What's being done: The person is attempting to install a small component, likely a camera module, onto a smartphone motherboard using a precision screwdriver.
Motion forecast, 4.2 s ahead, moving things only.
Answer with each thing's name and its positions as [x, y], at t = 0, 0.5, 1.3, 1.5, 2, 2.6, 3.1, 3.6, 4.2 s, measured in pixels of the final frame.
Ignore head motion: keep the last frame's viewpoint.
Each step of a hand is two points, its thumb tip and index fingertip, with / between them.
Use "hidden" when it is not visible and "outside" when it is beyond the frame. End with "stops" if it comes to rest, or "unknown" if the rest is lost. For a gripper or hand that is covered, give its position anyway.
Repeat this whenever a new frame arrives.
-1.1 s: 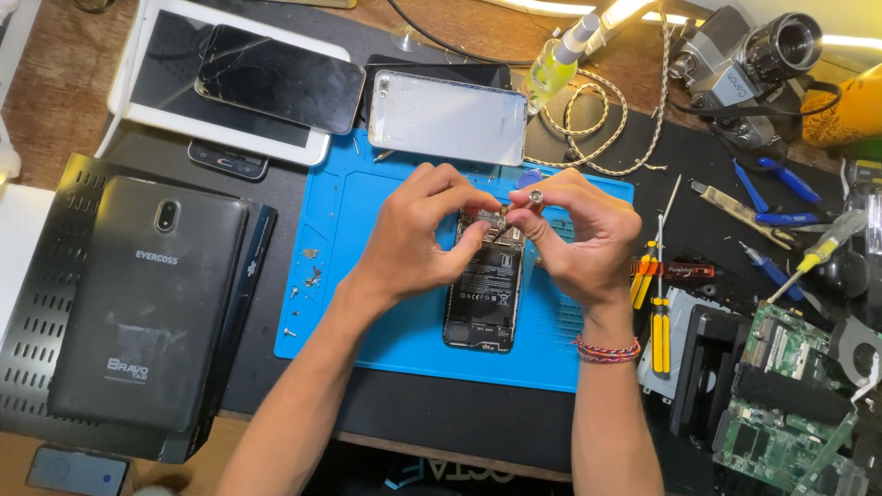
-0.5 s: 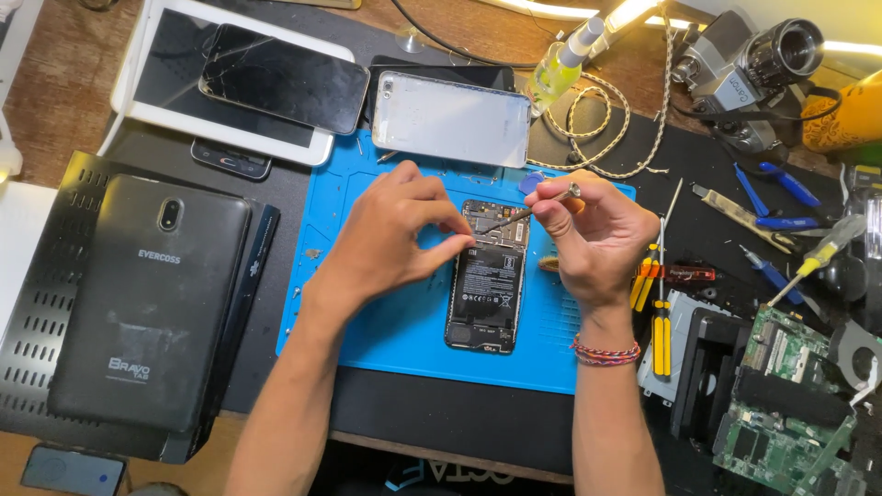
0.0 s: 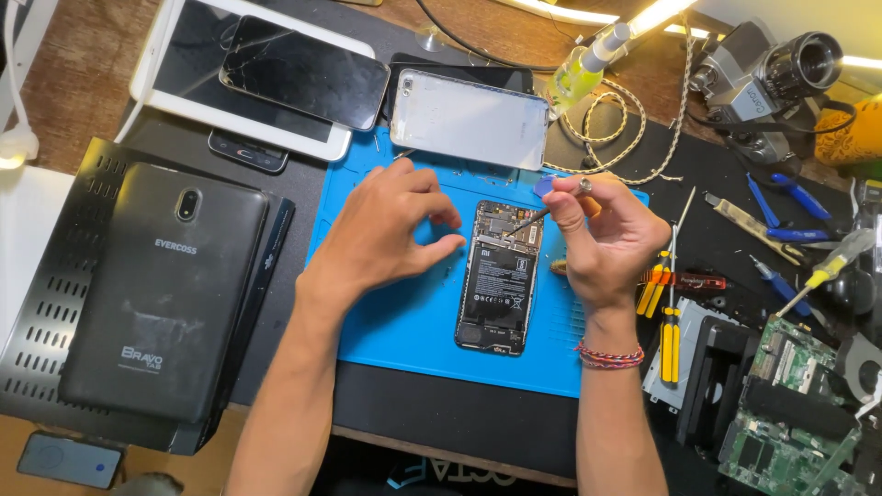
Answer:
metal precision screwdriver: [547, 209] [573, 184] [565, 183] stops
small metal bracket plate: [504, 245] [516, 249] hidden hidden hidden [450, 236] [450, 241] [440, 246] [433, 245]
left hand: [456, 238]/[453, 230] [510, 257]/[511, 242] [475, 209]/[470, 216] [456, 211]/[457, 214] [460, 225]/[456, 231] [430, 258]/[456, 228] [428, 264]/[459, 228] [446, 252]/[444, 254] [448, 248]/[443, 248]

